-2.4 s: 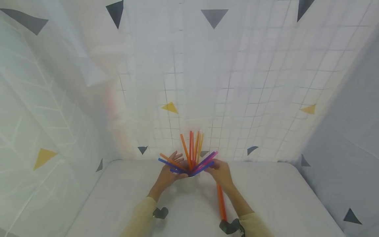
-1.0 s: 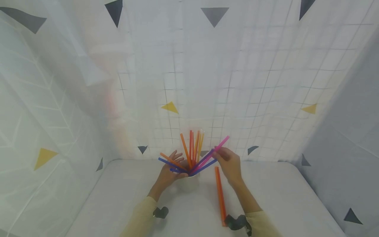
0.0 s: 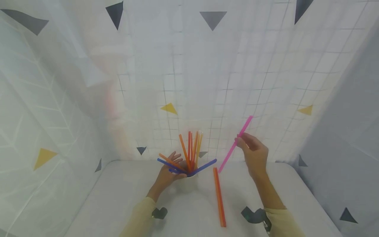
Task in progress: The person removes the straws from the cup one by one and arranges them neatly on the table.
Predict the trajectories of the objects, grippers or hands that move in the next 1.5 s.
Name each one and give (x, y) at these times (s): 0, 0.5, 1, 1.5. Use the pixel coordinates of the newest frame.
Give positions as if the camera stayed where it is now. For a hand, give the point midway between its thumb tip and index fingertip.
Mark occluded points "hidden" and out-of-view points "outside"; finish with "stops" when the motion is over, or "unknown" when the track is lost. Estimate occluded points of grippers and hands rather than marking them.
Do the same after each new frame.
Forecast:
pink straw: (236, 144) (230, 161) (228, 175) (226, 188)
right hand: (243, 136) (236, 149) (233, 160) (230, 171)

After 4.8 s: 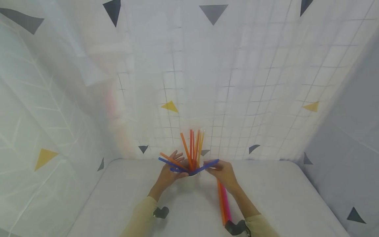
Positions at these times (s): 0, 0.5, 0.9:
purple straw: (205, 167) (208, 164) (215, 157)
right hand: (210, 165) (214, 161) (222, 154)

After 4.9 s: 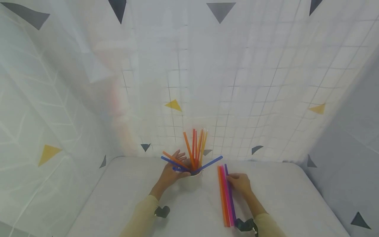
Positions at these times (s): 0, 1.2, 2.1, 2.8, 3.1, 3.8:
right hand: (232, 177) (232, 178) (221, 166) (211, 166) (209, 166) (211, 160)

